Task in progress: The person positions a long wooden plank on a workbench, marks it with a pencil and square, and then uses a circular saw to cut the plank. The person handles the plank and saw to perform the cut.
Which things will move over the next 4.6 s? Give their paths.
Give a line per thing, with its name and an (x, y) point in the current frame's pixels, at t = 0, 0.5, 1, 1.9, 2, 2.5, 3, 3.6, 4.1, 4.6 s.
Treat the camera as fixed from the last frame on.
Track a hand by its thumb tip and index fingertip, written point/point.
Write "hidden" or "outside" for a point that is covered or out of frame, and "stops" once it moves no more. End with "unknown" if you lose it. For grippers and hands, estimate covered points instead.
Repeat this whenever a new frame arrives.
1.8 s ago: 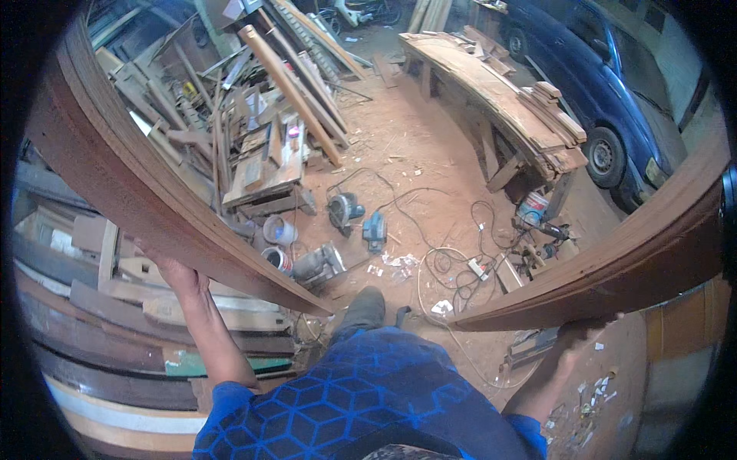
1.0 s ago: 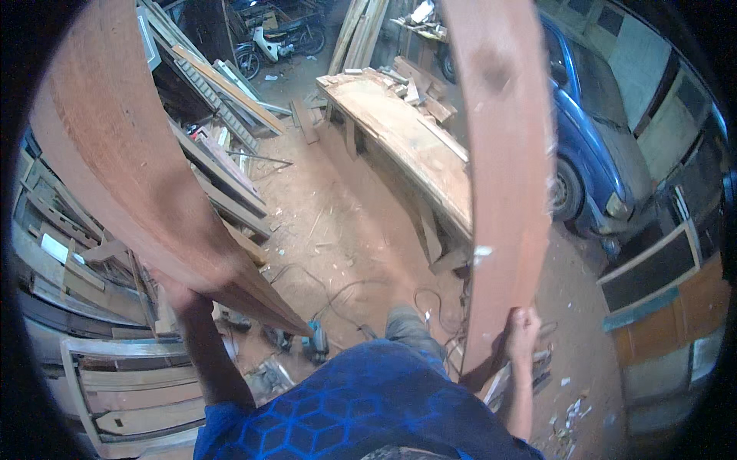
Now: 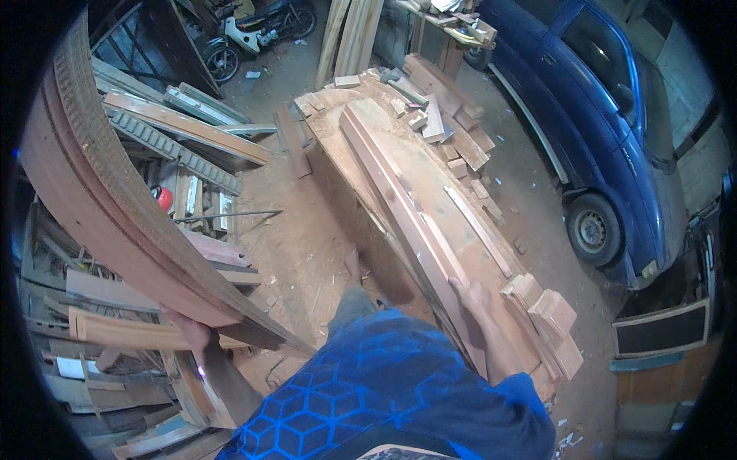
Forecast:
long pinkish wooden beam with white paint marks: (417, 230) (362, 150) (416, 188) stops
long wooden beam with dark patch: (115, 230) (168, 118) (279, 94) (421, 164) (421, 169) (380, 154) (391, 178) (387, 203) (386, 199) (374, 190)
left hand: (162, 311)/(166, 287) (186, 187)/(194, 186) (251, 138)/(258, 148) (402, 208)/(387, 202) (403, 211)/(388, 203) (411, 200)/(399, 191) (395, 173)/(373, 171) (353, 182)/(384, 173) (362, 188)/(382, 176) (364, 206)/(386, 196)
right hand: (452, 281)/(468, 295) (384, 173)/(402, 183) (382, 184)/(387, 191) (676, 233)/(681, 236) (671, 262)/(676, 264) (537, 374)/(536, 367) (469, 322)/(467, 319) (432, 283)/(425, 286) (445, 303)/(432, 311) (436, 334)/(436, 345)

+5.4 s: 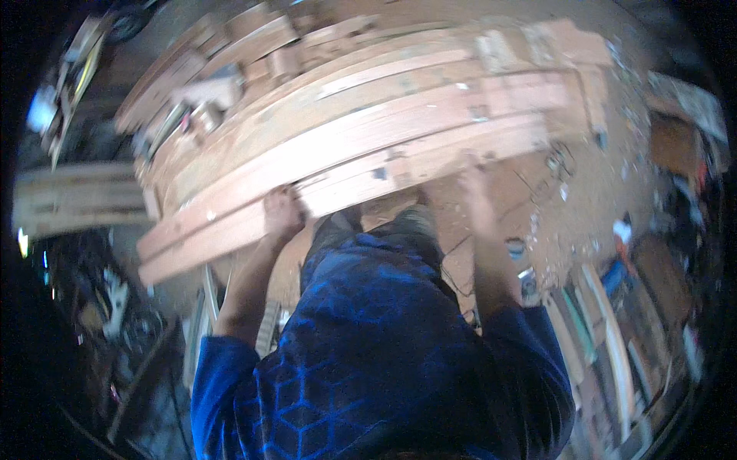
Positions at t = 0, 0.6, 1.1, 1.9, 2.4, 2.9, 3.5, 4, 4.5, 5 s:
long pinkish wooden beam with white paint marks: (299, 155) (367, 130) (391, 122) (401, 125) (372, 168) (351, 175) (295, 209) (343, 216) (332, 191) (320, 195)
long wooden beam with dark patch: (311, 201) (375, 177) (383, 175) (383, 175) (383, 175) (383, 175) (383, 175) (383, 175) hidden hidden
left hand: (300, 210)/(292, 182) (376, 148)/(368, 109) (372, 145)/(367, 103) (354, 163)/(344, 113) (325, 201)/(307, 152) (319, 197)/(299, 154) (221, 225)/(238, 206) (226, 247)/(240, 225) (236, 230)/(245, 243) (363, 174)/(342, 161)
right hand: (473, 157)/(474, 161) (455, 156)/(456, 158) (560, 102)/(570, 112) (562, 96)/(564, 104) (564, 142)/(564, 149) (556, 131)/(560, 130) (599, 154)/(599, 150) (557, 144)/(558, 146) (524, 125)/(541, 122) (440, 170)/(435, 147)

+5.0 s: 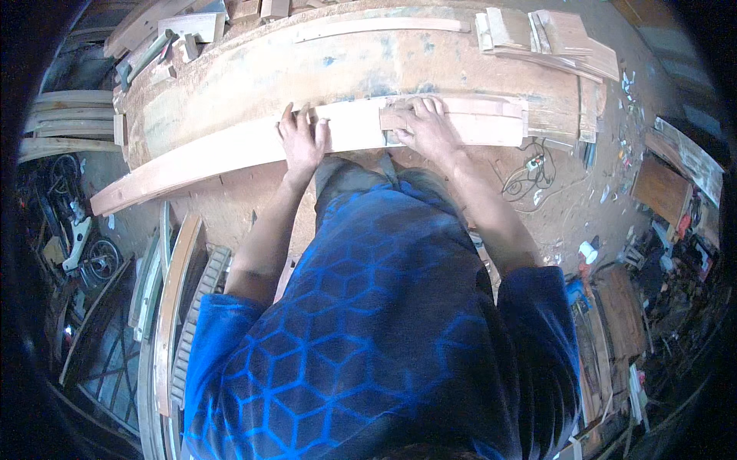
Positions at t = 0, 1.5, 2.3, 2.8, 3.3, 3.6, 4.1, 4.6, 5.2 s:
long pinkish wooden beam with white paint marks: (276, 140) (276, 136) (244, 147) (221, 156) (181, 169) stops
left hand: (319, 122)/(301, 106) (326, 119)/(309, 104) (304, 144)/(301, 107) (252, 153)/(247, 121) unknown
right hand: (401, 133)/(401, 108) (398, 159)/(392, 144) (485, 135)/(488, 90) (430, 128)/(433, 95) (368, 109)/(404, 73) (373, 136)/(408, 108) (375, 106)/(403, 89) (361, 117)/(385, 105) (357, 128)/(383, 118)

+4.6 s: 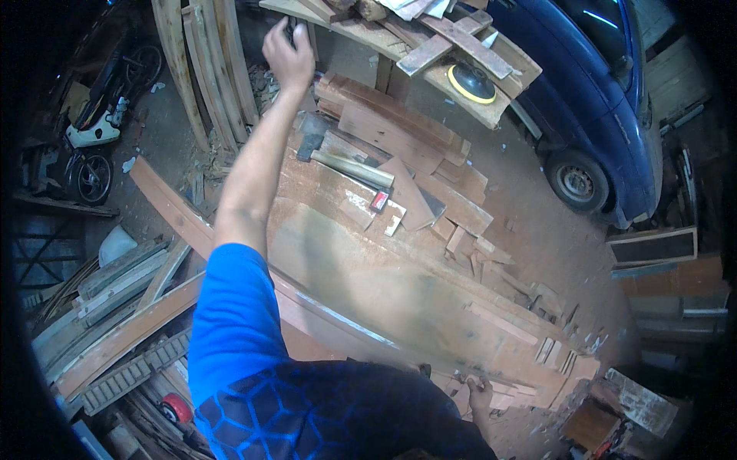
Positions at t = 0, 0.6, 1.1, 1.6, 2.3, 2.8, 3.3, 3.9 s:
hatchet with wooden handle: (343, 164) (345, 164) (439, 342) (460, 384) outside outside outside outside
left hand: (312, 35)/(294, 25) (352, 173)/(360, 159) (423, 336)/(439, 331) (388, 399)/(375, 384) outside outside outside outside
right hand: (470, 381)/(481, 377) (469, 390)/(479, 386) (437, 309)/(427, 308) (453, 369)/(452, 361) outside outside outside outside

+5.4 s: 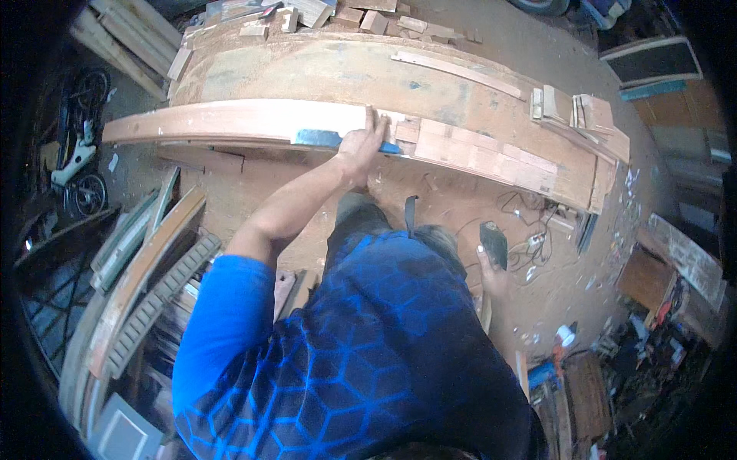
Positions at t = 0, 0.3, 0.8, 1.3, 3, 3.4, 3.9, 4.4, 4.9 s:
hatchet with wooden handle: (493, 255) (451, 271) (364, 296) (275, 302) (361, 242) (358, 218) (357, 219) (377, 215) (406, 208)
wide chisel with blue handle: (343, 141) (361, 120) (363, 118) (397, 115) (427, 161) (431, 157) (430, 161) (420, 157) (412, 163)
left hand: (374, 152)/(383, 116) (376, 146)/(395, 108) (376, 155)/(396, 116) (400, 126)/(402, 111) (420, 189)/(413, 173) (427, 186)/(416, 169) (425, 187)/(415, 173) (415, 185)/(407, 168) (402, 186)/(407, 184)
right hand: (479, 252)/(481, 253) (437, 260)/(429, 271) (364, 282)/(355, 286) (284, 293)/(275, 292) (368, 214)/(371, 209) (363, 194)/(366, 188) (362, 198)/(357, 189) (380, 190)/(357, 183) (395, 159)/(401, 170)

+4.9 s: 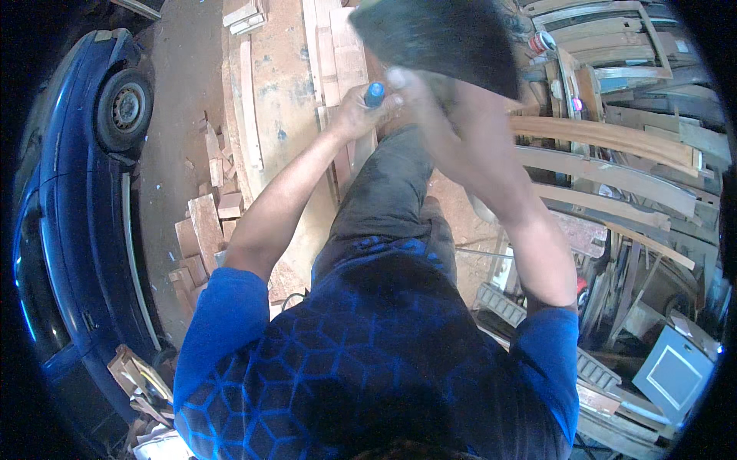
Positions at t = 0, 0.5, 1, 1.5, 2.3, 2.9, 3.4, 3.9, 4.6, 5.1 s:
hatchet with wooden handle: (443, 69) (420, 92) (509, 220) (503, 209) (492, 204) (402, 42) (406, 40) (500, 174) (347, 156) (293, 156)
wide chisel with blue handle: (373, 98) (374, 96) (260, 71) (326, 16) (358, 40) (366, 59) (360, 54) (230, 103) (292, 221) (301, 233)
left hand: (397, 102)/(392, 100) (390, 101)/(388, 101) (233, 62)/(243, 83) (309, 42)/(309, 35) (386, 37)/(372, 51) (391, 50)/(381, 67) (389, 52)/(389, 57) (261, 82)/(256, 102) (302, 202)/(285, 202) (308, 188)/(303, 201)
right hand: (400, 91)/(401, 90) (400, 106)/(407, 98) (496, 212)/(492, 231) (491, 200)/(488, 221) (475, 201)/(472, 221) (392, 51)/(408, 52) (381, 40)/(394, 33) (484, 163)/(483, 186) (341, 169)/(337, 148) (338, 173)/(335, 183)

